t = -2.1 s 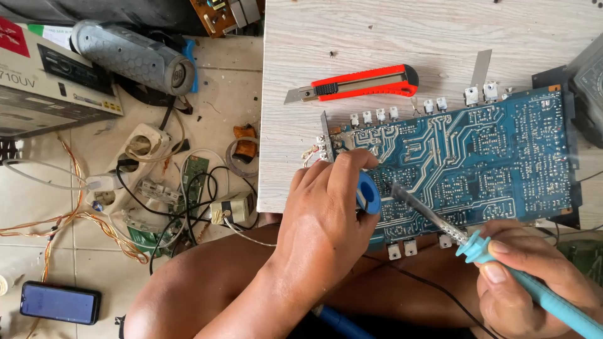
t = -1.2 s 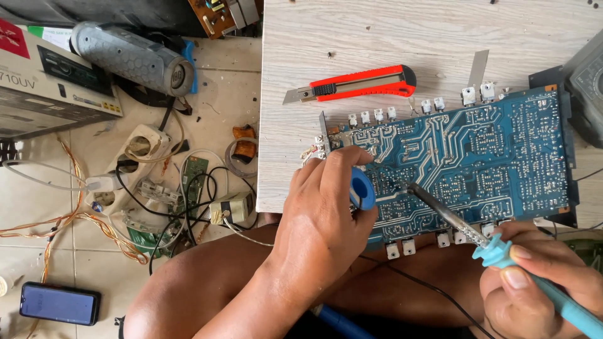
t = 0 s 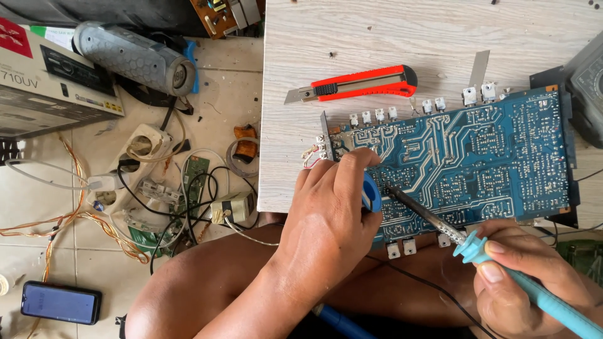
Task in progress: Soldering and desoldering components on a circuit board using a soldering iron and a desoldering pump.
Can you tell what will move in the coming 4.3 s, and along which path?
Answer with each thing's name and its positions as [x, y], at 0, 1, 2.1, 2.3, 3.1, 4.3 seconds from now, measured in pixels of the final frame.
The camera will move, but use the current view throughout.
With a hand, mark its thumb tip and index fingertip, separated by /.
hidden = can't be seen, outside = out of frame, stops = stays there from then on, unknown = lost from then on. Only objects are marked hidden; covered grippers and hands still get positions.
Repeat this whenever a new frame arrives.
light blue soldering iron: [478, 250] [480, 252] [476, 251] [476, 251] [440, 324] [494, 258]
blue spool of solder wire: [370, 192] [370, 191] [373, 192] [369, 189] outside [357, 208]
left hand: [362, 211]/[374, 161] [363, 207]/[373, 162] [362, 209]/[373, 161] [360, 209]/[370, 158] outside [370, 219]/[352, 180]
right hand: [496, 258]/[495, 251] [500, 262]/[501, 251] [495, 258]/[495, 252] [497, 258]/[495, 253] outside/[441, 293] [518, 257]/[479, 255]

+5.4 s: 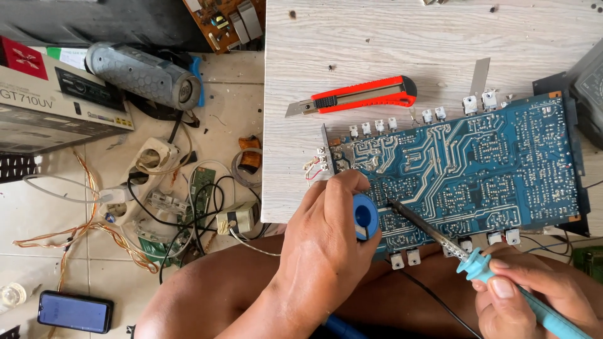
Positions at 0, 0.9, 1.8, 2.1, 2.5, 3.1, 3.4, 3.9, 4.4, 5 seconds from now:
light blue soldering iron: [481, 269] [499, 263] [460, 266] stops
left hand: [365, 224]/[360, 187] [364, 221]/[353, 184] [363, 220]/[356, 176] [365, 221]/[358, 174] [366, 219]/[360, 173] [367, 221]/[361, 175] [367, 220]/[364, 173] stops
right hand: [502, 282]/[491, 275] [517, 270]/[491, 276] [475, 275]/[483, 263] [471, 276]/[481, 259] [469, 278]/[480, 260] stops

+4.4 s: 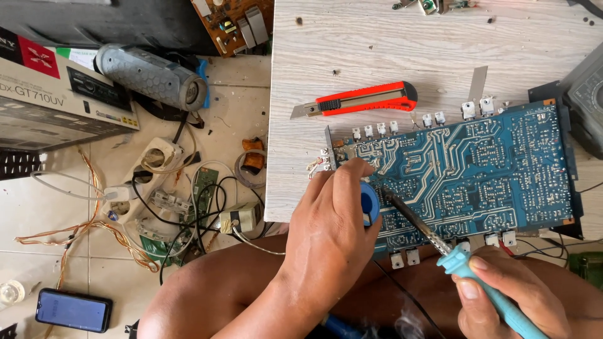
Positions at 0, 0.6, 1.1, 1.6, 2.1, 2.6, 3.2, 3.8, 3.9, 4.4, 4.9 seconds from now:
light blue soldering iron: [457, 264] [456, 264] [466, 269] [461, 268] [459, 267] [456, 267] [463, 270] [456, 269] [456, 269] [468, 274] [456, 271]
right hand: [470, 279]/[479, 259] [469, 278]/[476, 260] [477, 280]/[485, 266] [474, 280]/[479, 263] [476, 281]/[482, 263] [472, 284]/[477, 260] [476, 284]/[481, 265] [471, 285]/[477, 262] [470, 286]/[477, 262] [482, 286]/[487, 270] [473, 289]/[475, 264]

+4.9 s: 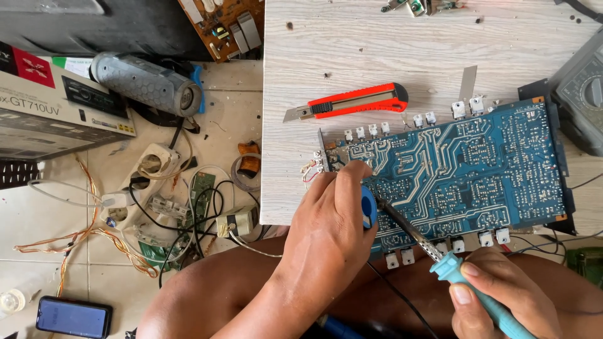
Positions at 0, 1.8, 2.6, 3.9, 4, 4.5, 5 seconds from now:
light blue soldering iron: [449, 269] [535, 257] [553, 234] outside outside outside outside
blue spool of solder wire: [367, 207] [271, 147] [342, 25] [341, 35] stops
blue and yellow desoldering pump: [339, 329] [339, 329] hidden outside outside outside outside
left hand: [360, 220]/[366, 173] [297, 151]/[263, 124] [360, 41]/outside outside outside outside outside
right hand: [466, 287]/[467, 262] [578, 280]/[552, 273] [578, 248]/[571, 241] outside outside outside outside

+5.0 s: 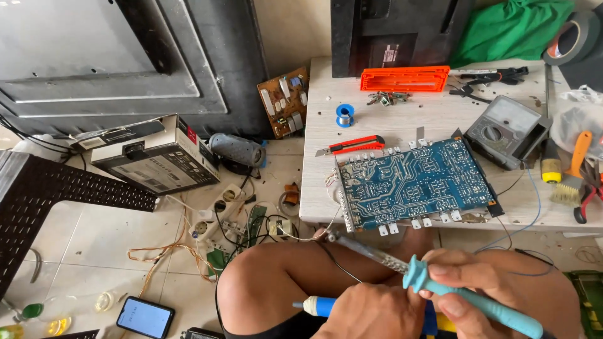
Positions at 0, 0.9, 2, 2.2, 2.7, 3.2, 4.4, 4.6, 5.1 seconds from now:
light blue soldering iron: [422, 278] [429, 218] [418, 222] [418, 223] [418, 222] [419, 222] [488, 207] [442, 212] [419, 224]
blue and yellow desoldering pump: [396, 315] [324, 126] [338, 130] [340, 131] [344, 131] [354, 139] [368, 203] [333, 145] [311, 137]
left hand: [421, 302]/[414, 297] [326, 126]/[327, 118] [349, 142]/[345, 129] [353, 144]/[347, 130] [356, 144]/[351, 130] [366, 150]/[362, 139] [383, 233]/[370, 208] [308, 142]/[345, 141] [315, 142]/[316, 129]
right hand: [445, 296]/[436, 275] [429, 228]/[439, 219] [424, 228]/[431, 219] [424, 228]/[431, 221] [423, 227]/[430, 221] [423, 227]/[430, 221] [493, 212]/[499, 216] [450, 216]/[446, 215] [425, 225]/[429, 225]

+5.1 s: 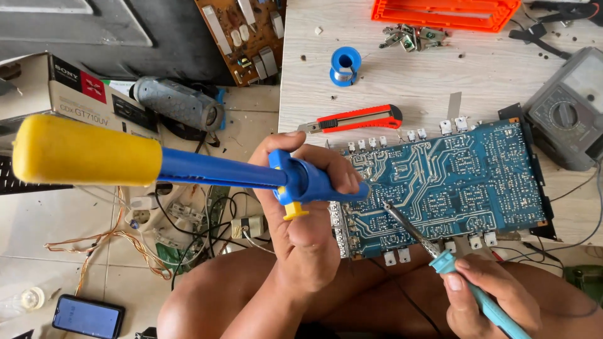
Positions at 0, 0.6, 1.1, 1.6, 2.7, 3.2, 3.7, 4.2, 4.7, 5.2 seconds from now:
light blue soldering iron: [446, 265] [440, 265] [445, 264] [441, 265] [440, 266] [438, 265] [450, 268] [522, 270] hidden hidden
blue and yellow desoldering pump: [287, 179] [305, 181] [296, 176] [298, 176] [306, 178] [315, 180] [310, 178] outside outside outside
left hand: [299, 235]/[298, 147] [321, 224]/[318, 150] [311, 216]/[311, 143] [312, 216]/[313, 141] [322, 221]/[323, 143] [336, 222]/[331, 146] [329, 221]/[326, 142] outside outside outside
right hand: [456, 272]/[461, 268] [450, 277]/[461, 269] [449, 280]/[453, 293] [446, 281]/[449, 293] [454, 285]/[462, 273] [447, 281]/[458, 268] [467, 279]/[471, 273] [552, 291]/[543, 287] [424, 170]/[421, 173] unknown

